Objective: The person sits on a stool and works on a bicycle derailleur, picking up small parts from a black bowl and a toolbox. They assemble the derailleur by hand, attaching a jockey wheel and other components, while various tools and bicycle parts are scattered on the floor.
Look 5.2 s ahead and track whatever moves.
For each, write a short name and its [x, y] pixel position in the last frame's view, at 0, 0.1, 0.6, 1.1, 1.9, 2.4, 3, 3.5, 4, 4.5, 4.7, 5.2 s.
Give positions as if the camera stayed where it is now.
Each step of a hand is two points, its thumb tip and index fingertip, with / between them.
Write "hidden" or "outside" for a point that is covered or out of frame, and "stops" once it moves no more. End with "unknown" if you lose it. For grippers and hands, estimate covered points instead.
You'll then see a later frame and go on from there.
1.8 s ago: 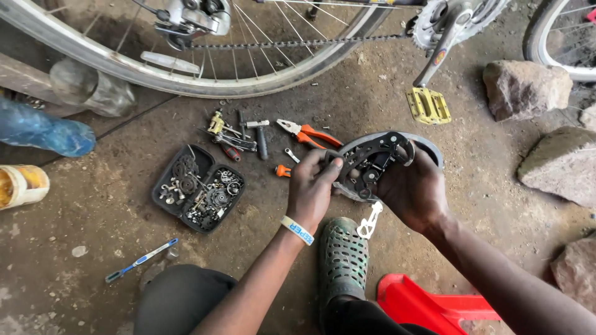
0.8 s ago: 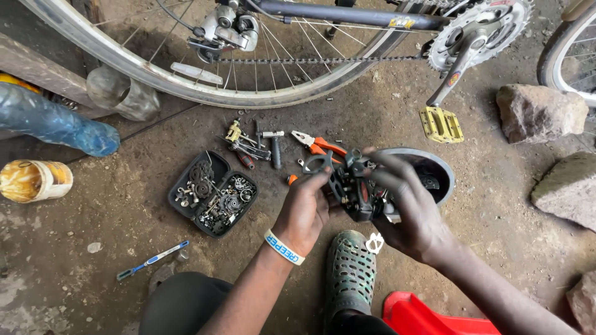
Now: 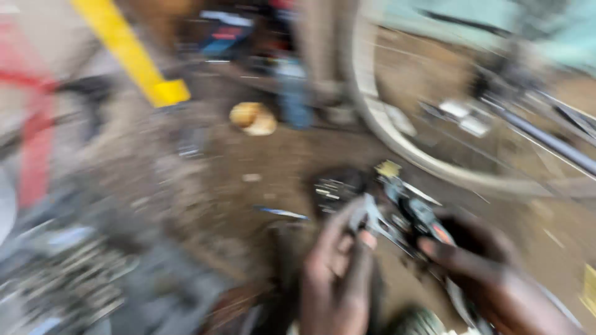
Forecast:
black rear derailleur: [410, 219] [380, 232] [146, 305] hidden hidden hidden hidden [179, 238] [179, 238] [179, 238] hidden hidden
silver derailleur with red pulley: hidden hidden hidden hidden [507, 266] [465, 228] [467, 231] [227, 197] outside outside hidden hidden
left hand: [367, 235]/[365, 199] [299, 304]/[289, 231] outside [325, 300]/[331, 275] [474, 268]/[465, 265] [462, 211]/[459, 212] [467, 216]/[473, 202] [313, 209]/[308, 199] [161, 274]/[213, 256] [304, 173]/[329, 180] [421, 187]/[428, 191] [430, 242]/[425, 242]
right hand: [425, 248]/[417, 227] [336, 246]/[324, 223] outside [356, 250]/[354, 212] [518, 272]/[520, 271] [489, 253]/[489, 234] [509, 229]/[497, 217] [198, 210]/[190, 144] outside [384, 222]/[374, 206] [420, 258]/[415, 237] [532, 281]/[536, 280]

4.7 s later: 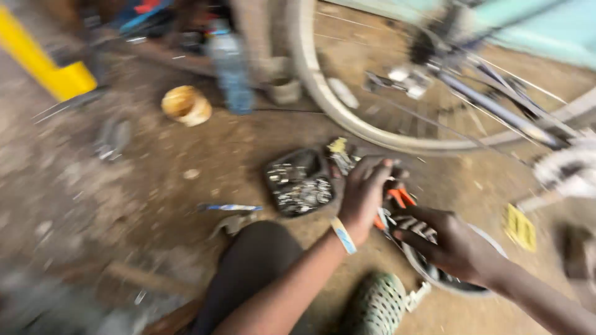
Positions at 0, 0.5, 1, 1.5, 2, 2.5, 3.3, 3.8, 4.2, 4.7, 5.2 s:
grey derailleur cage plate: hidden hidden hidden hidden [426, 197] [401, 220] [394, 210] [404, 200] [400, 208] [391, 205] [388, 202]
left hand: [389, 165]/[395, 168] [400, 217]/[395, 217] [398, 221]/[389, 217] [402, 218]/[394, 215] [424, 201]/[426, 199] [407, 205]/[414, 204] [407, 198]/[402, 198] [417, 205]/[402, 189] [410, 210]/[398, 197] [399, 204]/[392, 196] [397, 199]/[391, 194]
right hand: [397, 236]/[388, 215] [485, 231]/[487, 229] [453, 226]/[447, 215] [463, 220]/[463, 219] [424, 211]/[433, 199] [448, 199]/[450, 203] [445, 211]/[443, 215] [424, 217]/[428, 213] [453, 231]/[462, 224] [448, 236]/[452, 229] [461, 233]/[454, 231]

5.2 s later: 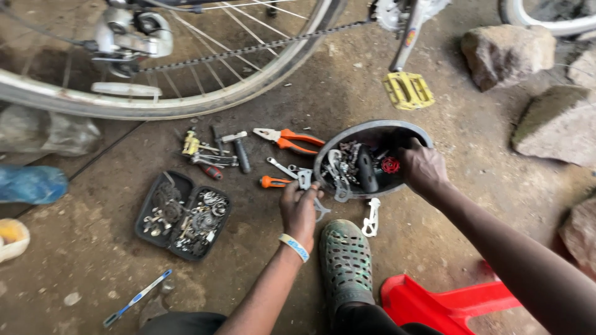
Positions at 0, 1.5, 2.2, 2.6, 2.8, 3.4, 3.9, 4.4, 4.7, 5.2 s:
red jockey wheel: [390, 166] [390, 166] [390, 166] [390, 166] [388, 164] [383, 161] [383, 154] [343, 177] [328, 173] [324, 173]
left hand: [318, 185]/[312, 179] [317, 180]/[322, 168] [295, 173]/[297, 168] [292, 169]/[295, 165] [293, 169]/[295, 166] [295, 173]/[298, 169] [301, 176]/[305, 172] [334, 182]/[334, 176] [320, 179]/[321, 174] [323, 177]/[321, 172]
right hand: [408, 164]/[402, 165] [337, 168]/[342, 171] [394, 160]/[398, 153] [393, 163]/[395, 157] [370, 157]/[373, 158] [381, 177]/[393, 162] [387, 160]/[386, 156] [351, 184]/[346, 179] [365, 172]/[361, 165] [396, 176]/[391, 166]

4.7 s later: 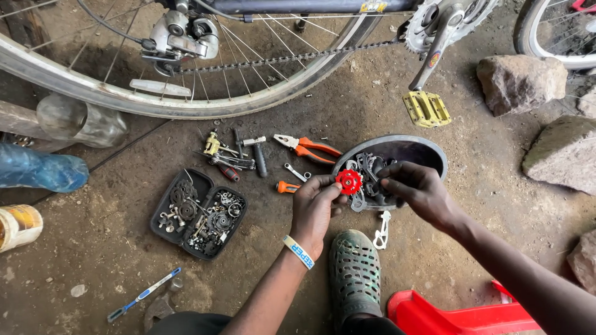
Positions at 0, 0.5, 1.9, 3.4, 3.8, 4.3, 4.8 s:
red jockey wheel: [348, 181] [345, 181] [382, 186] [375, 164] stops
silver derailleur cage plate: [358, 195] [358, 195] [358, 195] [384, 182] [401, 177] [334, 191] [278, 227]
left hand: [341, 186]/[342, 182] [345, 184]/[341, 180] [345, 203]/[346, 197] [350, 210]/[357, 203] [347, 160]/[343, 153] [301, 167]/[317, 168] [271, 192]/[290, 180]
right hand: [383, 183]/[379, 177] [409, 191]/[404, 181] [379, 190]/[380, 191] [375, 175]/[373, 172] [374, 165]/[364, 149] [372, 185]/[378, 178] [377, 182]/[385, 177]

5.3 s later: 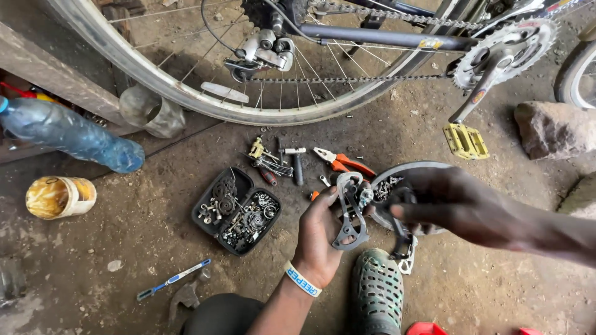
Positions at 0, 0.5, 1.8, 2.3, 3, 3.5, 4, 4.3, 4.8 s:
silver derailleur cage plate: [350, 210] [337, 211] [324, 206] [326, 203] [357, 229] [348, 209] [330, 188] [329, 185] [330, 191]
black derailleur cage plate: [402, 223] [353, 199] [346, 203] [347, 202] [341, 246] [349, 189] [337, 189] [334, 193] [337, 195]
left hand: [337, 190]/[357, 184] [317, 191]/[340, 185] [317, 196]/[331, 175] [307, 196]/[330, 177] [352, 210]/[368, 205] [342, 204]/[351, 196] [338, 204]/[331, 174] [334, 203]/[332, 175] [332, 201]/[333, 177]
right hand: [397, 212]/[393, 226] [378, 188]/[381, 187] [377, 220]/[379, 208] [379, 221]/[377, 210] [374, 224]/[357, 215] [388, 199]/[387, 185] [370, 231]/[357, 225] [373, 245]/[344, 233] [382, 230]/[355, 216]

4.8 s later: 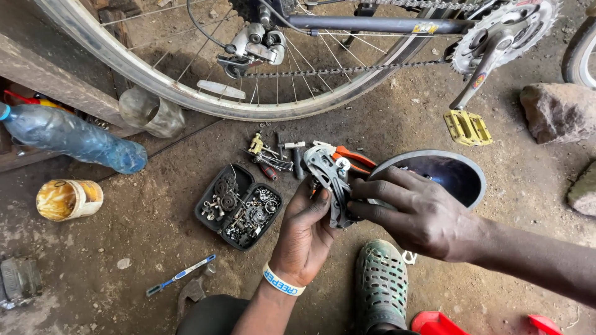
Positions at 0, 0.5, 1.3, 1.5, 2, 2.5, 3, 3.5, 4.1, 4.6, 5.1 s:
silver derailleur cage plate: [328, 184] [337, 189] [338, 191] [334, 188] [348, 202] [353, 208] [351, 203] [354, 206] [345, 199] [330, 193] [331, 194]
black derailleur cage plate: [333, 188] [368, 210] [361, 200] [363, 207] [360, 207] [360, 210] [360, 203] [360, 204] [347, 194] [337, 187] [341, 182]
left hand: [329, 194]/[330, 169] [338, 200]/[336, 167] [344, 201]/[338, 168] [339, 196]/[339, 165] [348, 204]/[356, 178] [357, 205]/[368, 181] [362, 217]/[364, 176] [365, 222]/[363, 178] [351, 221]/[344, 176] [318, 191]/[332, 168] [310, 180]/[324, 155]
right hand: [379, 220]/[351, 208] [370, 186]/[366, 166] [364, 195]/[373, 191] [361, 204]/[373, 221] [364, 200]/[366, 175] [363, 186]/[364, 174] [369, 181]/[372, 174] [368, 187]/[369, 181] [352, 212]/[358, 193] [343, 203]/[347, 188] [354, 178]/[363, 185]

